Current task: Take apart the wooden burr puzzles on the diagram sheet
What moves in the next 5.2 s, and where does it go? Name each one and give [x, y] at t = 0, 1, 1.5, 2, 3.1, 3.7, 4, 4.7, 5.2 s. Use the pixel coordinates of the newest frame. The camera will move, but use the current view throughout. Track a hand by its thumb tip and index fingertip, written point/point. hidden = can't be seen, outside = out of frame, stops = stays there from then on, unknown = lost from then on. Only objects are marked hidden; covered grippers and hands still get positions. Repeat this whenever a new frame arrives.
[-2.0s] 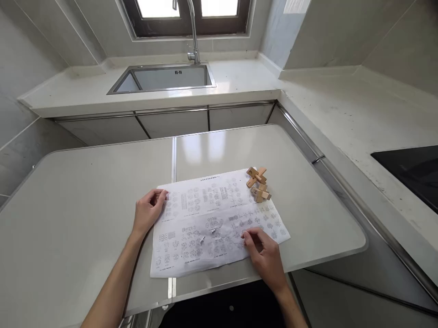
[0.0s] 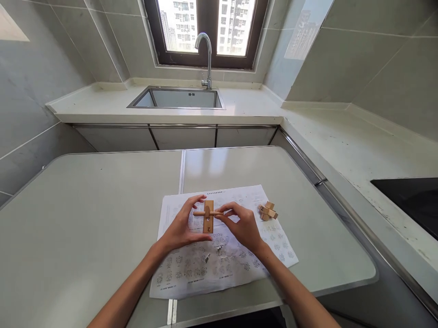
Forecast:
flat wooden piece with slot and side notch: [209, 217] [202, 217] [203, 220] [202, 228] [180, 202] stops
flat wooden piece with closed slot: [205, 214] [198, 220] [201, 220] [204, 219] [207, 221] [210, 219] stops
flat C-shaped wooden piece: [208, 212] [208, 216] [212, 218] [212, 220] [211, 219] [212, 217] [213, 215] [213, 215] [215, 219]
left hand: [212, 238]/[206, 198] [208, 230]/[204, 204] [205, 223]/[208, 206] [209, 248]/[203, 197] [189, 207]/[177, 190] [189, 206]/[180, 192] [194, 211]/[193, 195] [213, 234]/[205, 202] [213, 233]/[204, 204]
right hand: [217, 214]/[219, 213] [217, 218]/[211, 211] [213, 223]/[218, 231] [217, 219]/[222, 229] [220, 214]/[221, 226] [222, 211]/[225, 224] stops

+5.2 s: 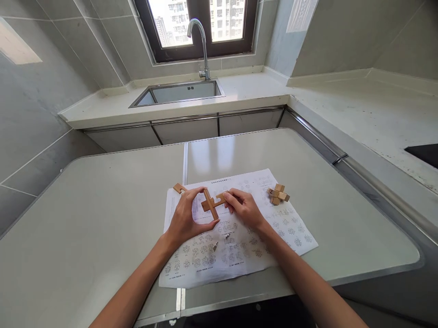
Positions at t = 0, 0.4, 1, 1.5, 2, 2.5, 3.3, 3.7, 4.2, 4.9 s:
flat wooden piece with slot and side notch: [181, 190] [181, 190] [181, 190] [181, 190] [181, 190] [181, 190] [186, 195] [183, 202] [180, 198] [180, 198]
flat wooden piece with closed slot: [211, 204] [211, 204] [208, 205] [186, 202] [176, 201] [175, 202] [179, 205] [177, 209] [169, 203] [169, 203]
flat C-shaped wooden piece: [216, 202] [219, 200] [220, 199] [224, 193] [222, 196] [223, 196] [222, 197] [216, 199] [214, 207] [194, 197]
left hand: [216, 219]/[204, 189] [216, 219]/[204, 188] [213, 219]/[203, 189] [192, 214]/[178, 186] [185, 209]/[165, 188] [183, 211]/[166, 190] [191, 204]/[189, 190] [191, 207]/[189, 196] [220, 221]/[215, 197] [199, 202]/[198, 192]
right hand: [225, 193]/[230, 207] [228, 191]/[233, 205] [228, 192]/[234, 207] [235, 186]/[238, 202] [230, 189]/[233, 204] [230, 190]/[230, 201] [229, 192]/[229, 193] [223, 198]/[226, 201] [219, 204]/[220, 208] [222, 203]/[222, 210]

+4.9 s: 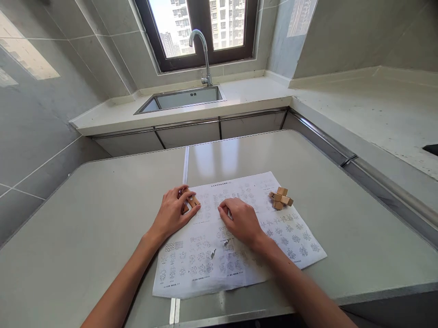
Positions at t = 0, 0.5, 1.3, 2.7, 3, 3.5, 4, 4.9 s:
flat C-shaped wooden piece: [193, 200] [189, 199] hidden [168, 189] stops
notched wooden bar: [281, 199] [281, 199] [279, 199] [203, 213] stops
notched wooden crossbar: [283, 200] [283, 200] [280, 199] [207, 208] [207, 210] [207, 214] stops
notched wooden bar with stamped end: [277, 198] [277, 198] [275, 199] [201, 208] [202, 209] [209, 212] [208, 211] [206, 211]
left hand: [198, 206]/[197, 196] [194, 202]/[192, 192] [203, 211]/[204, 202] [214, 220]/[205, 202] [215, 222]/[206, 204] [218, 226]/[208, 205] stops
right hand: [222, 208]/[221, 214] [223, 208]/[222, 214] [284, 198]/[291, 202] [211, 214]/[205, 210] [211, 214]/[208, 208] [211, 216]/[211, 213] stops

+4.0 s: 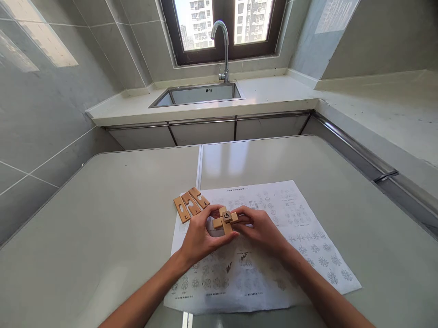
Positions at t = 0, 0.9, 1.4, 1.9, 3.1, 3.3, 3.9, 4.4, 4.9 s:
notched wooden crossbar: [225, 220] [224, 220] [229, 205] [224, 210] [230, 216] [222, 207] [211, 214] [217, 222] [217, 225]
notched wooden bar with stamped end: [227, 218] [224, 218] [235, 202] [230, 208] [234, 231] [231, 229] [233, 212] [234, 216] [230, 221]
left hand: [237, 234]/[225, 211] [237, 236]/[225, 212] [234, 232]/[226, 209] [222, 216]/[223, 212] [226, 219]/[227, 218] [221, 213]/[218, 214] [213, 215]/[209, 218] [220, 226]/[211, 229] [230, 237]/[227, 213]
right hand: [231, 224]/[230, 220] [233, 222]/[230, 218] [238, 211]/[235, 206] [233, 216]/[231, 212] [241, 240]/[231, 241] [238, 240]/[232, 240] [236, 218]/[238, 212] [239, 226]/[237, 219] [234, 229]/[234, 228]

